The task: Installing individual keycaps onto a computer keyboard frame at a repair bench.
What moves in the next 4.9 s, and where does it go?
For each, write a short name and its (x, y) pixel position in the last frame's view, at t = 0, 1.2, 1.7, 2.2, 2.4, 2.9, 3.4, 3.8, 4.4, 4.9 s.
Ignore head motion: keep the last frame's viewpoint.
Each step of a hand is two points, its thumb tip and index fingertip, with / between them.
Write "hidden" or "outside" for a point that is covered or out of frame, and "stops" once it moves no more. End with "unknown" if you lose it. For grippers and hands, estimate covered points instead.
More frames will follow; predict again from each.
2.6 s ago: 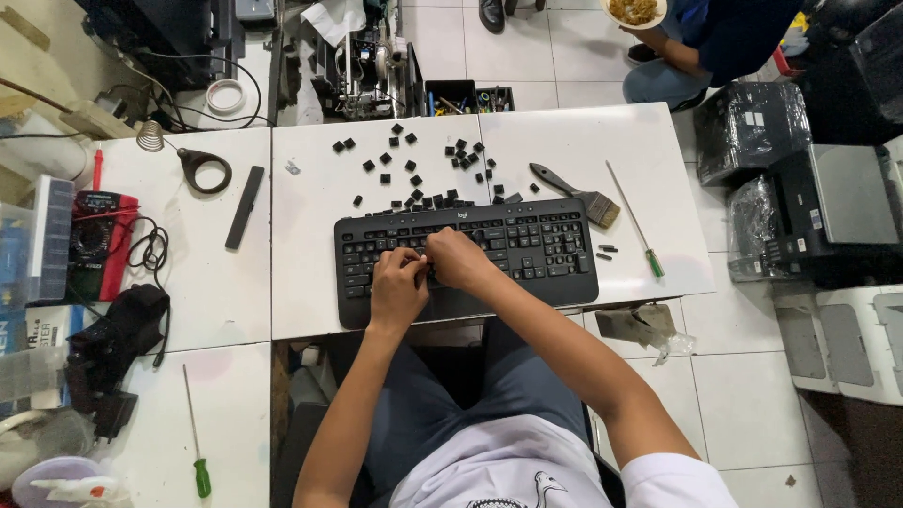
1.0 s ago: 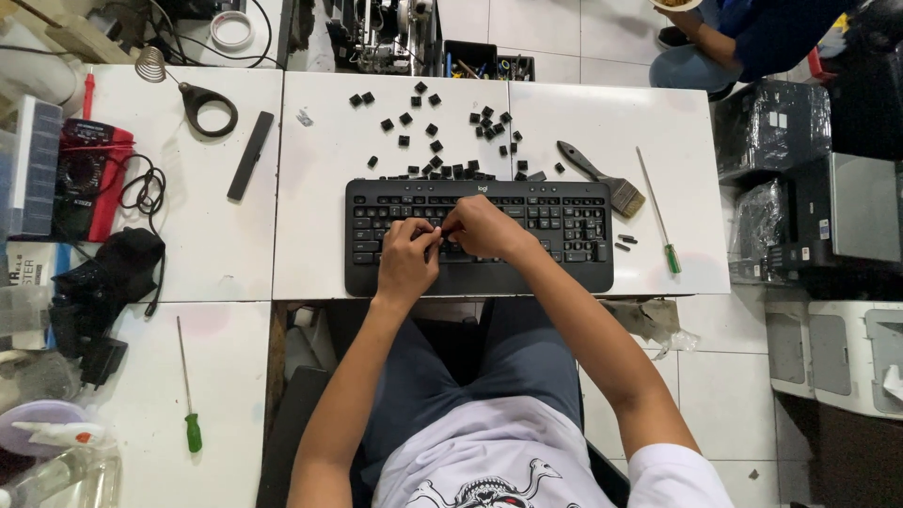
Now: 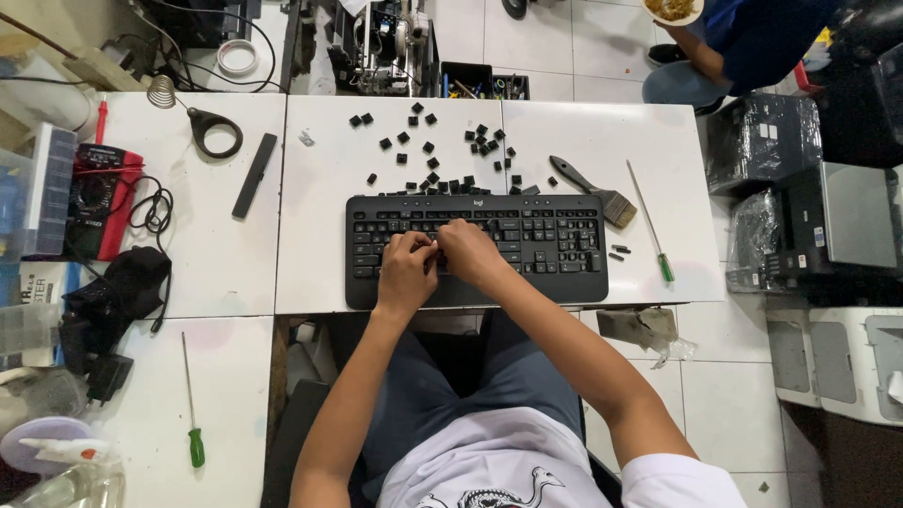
black square keycap: hidden hidden (465, 235) (455, 246) (456, 246) (459, 247) hidden hidden hidden (446, 245)
left hand: (434, 255)/(436, 255) (436, 256)/(436, 247) (435, 255)/(435, 246) (436, 256)/(435, 247) (435, 255)/(436, 247) (435, 258)/(437, 245) (465, 272)/(454, 248) (469, 278)/(454, 251) (451, 279)/(434, 246) (446, 279)/(426, 246)
right hand: (452, 258)/(448, 253) (450, 254)/(446, 247) (465, 244)/(460, 228) (459, 254)/(454, 242) (460, 252)/(455, 246) (467, 252)/(459, 244) (632, 245)/(633, 235) (572, 216)/(568, 205) (487, 228)/(487, 216) (449, 250)/(443, 241)

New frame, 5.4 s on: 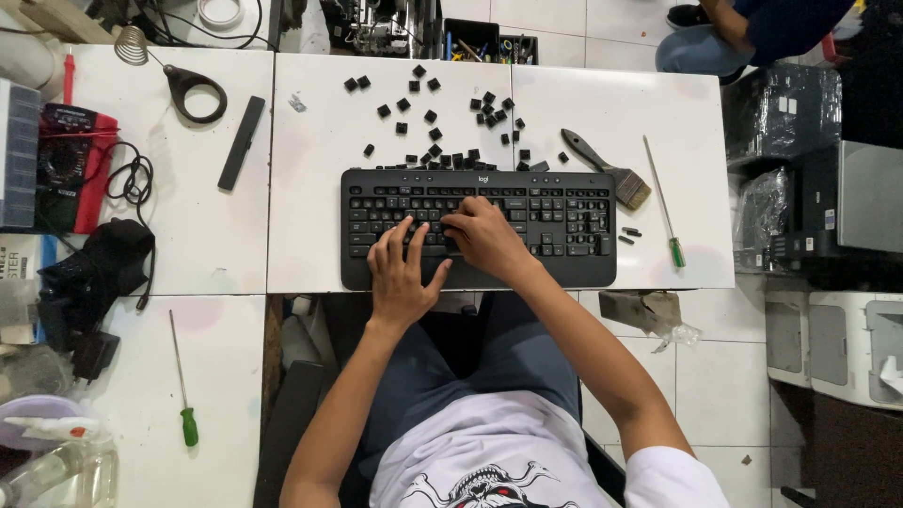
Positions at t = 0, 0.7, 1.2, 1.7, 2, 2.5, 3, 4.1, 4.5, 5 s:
black square keycap: (447, 226) (448, 228) hidden hidden hidden hidden hidden hidden hidden (484, 208)
left hand: (450, 261)/(427, 226) (450, 263)/(426, 226) (449, 264)/(429, 225) (451, 261)/(441, 227) (447, 261)/(441, 228) (451, 260)/(435, 225) (450, 260)/(432, 224) (426, 252)/(395, 214) (428, 254)/(398, 216) (417, 248)/(409, 225)
right hand: (449, 230)/(444, 221) (450, 231)/(446, 225) (447, 233)/(452, 234) (459, 234)/(453, 231) (461, 239)/(453, 230) (446, 231)/(441, 224) (446, 236)/(441, 221) (452, 231)/(455, 227) (449, 236)/(447, 226) (482, 217)/(483, 203)

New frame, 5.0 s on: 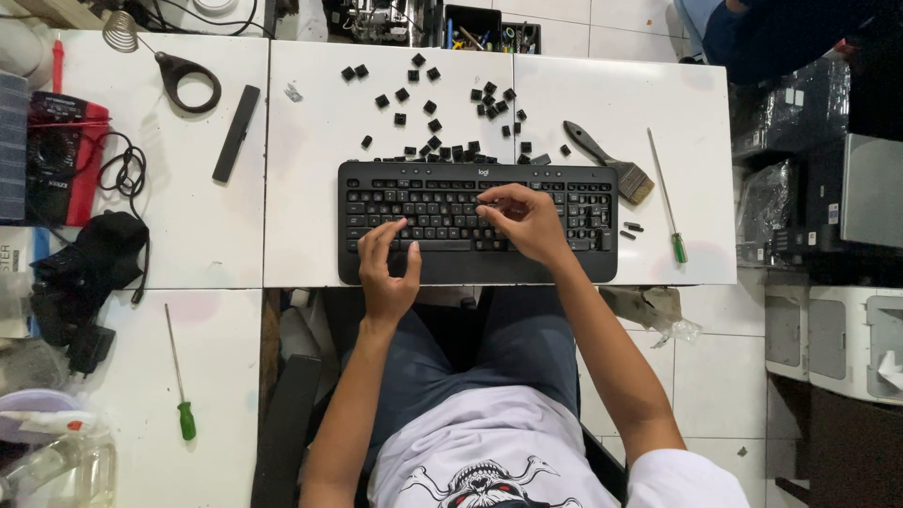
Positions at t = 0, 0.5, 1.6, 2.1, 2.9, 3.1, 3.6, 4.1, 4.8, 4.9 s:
black square keycap: (483, 203) (474, 273) (470, 283) (461, 273) (449, 223) (449, 224) (447, 220) hidden hidden hidden
left hand: (414, 244)/(405, 220) (473, 283)/(469, 269) (473, 290)/(464, 278) (463, 278)/(457, 267) (372, 236)/(370, 224) (379, 238)/(375, 224) stops
right hand: (480, 212)/(482, 198) (476, 283)/(477, 261) (474, 298)/(483, 277) (466, 278)/(461, 266) (453, 229)/(448, 220) (453, 231)/(448, 221) (451, 232)/(449, 221) (456, 238)/(452, 226) (461, 234)/(454, 223) (461, 242)/(453, 227)

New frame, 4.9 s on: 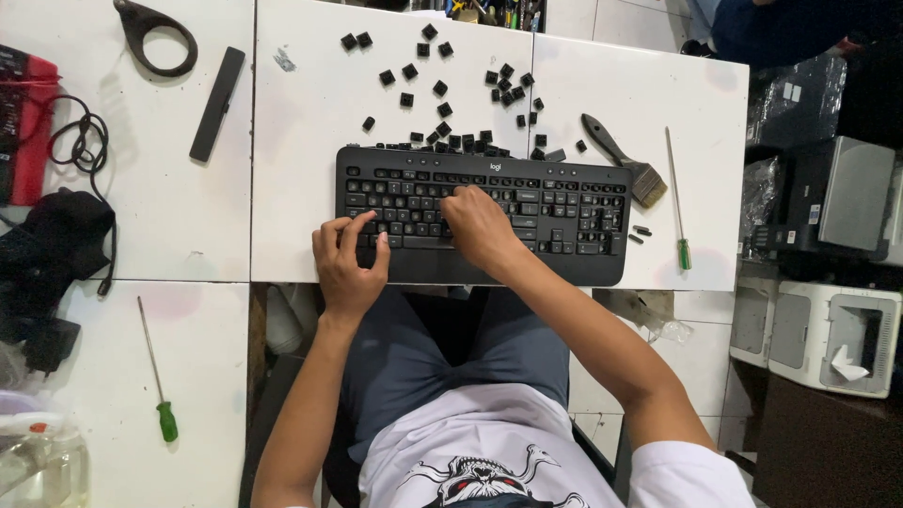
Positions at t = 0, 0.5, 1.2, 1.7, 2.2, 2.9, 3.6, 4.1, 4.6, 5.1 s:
left hand: (381, 235)/(373, 215) (382, 235)/(373, 214) (448, 256)/(444, 225) stops
right hand: (464, 235)/(456, 219) (464, 236)/(455, 216) (453, 216)/(451, 207) (457, 215)/(456, 205) (455, 217)/(458, 208) (455, 213)/(460, 206) (454, 205)/(456, 199) stops

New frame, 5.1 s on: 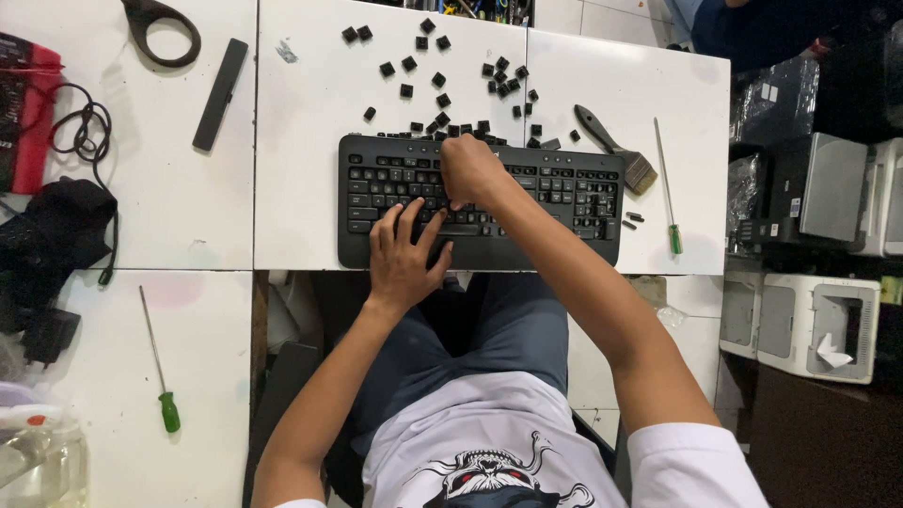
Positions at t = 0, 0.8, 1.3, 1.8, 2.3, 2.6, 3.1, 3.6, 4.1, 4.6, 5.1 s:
black square keycap: (442, 119) (442, 119) (442, 119) (442, 119) (442, 119) (439, 116) (446, 114) (490, 165) (500, 215) (495, 240) (504, 232)
right hand: (452, 200)/(454, 190) (452, 185)/(452, 180) (454, 204)/(458, 192) (461, 207)/(454, 198) (458, 205)/(453, 195) (448, 120)/(439, 111) (444, 123)/(442, 109) (498, 168)/(491, 149) (515, 217)/(501, 201) (510, 244)/(493, 226) (517, 236)/(504, 220)

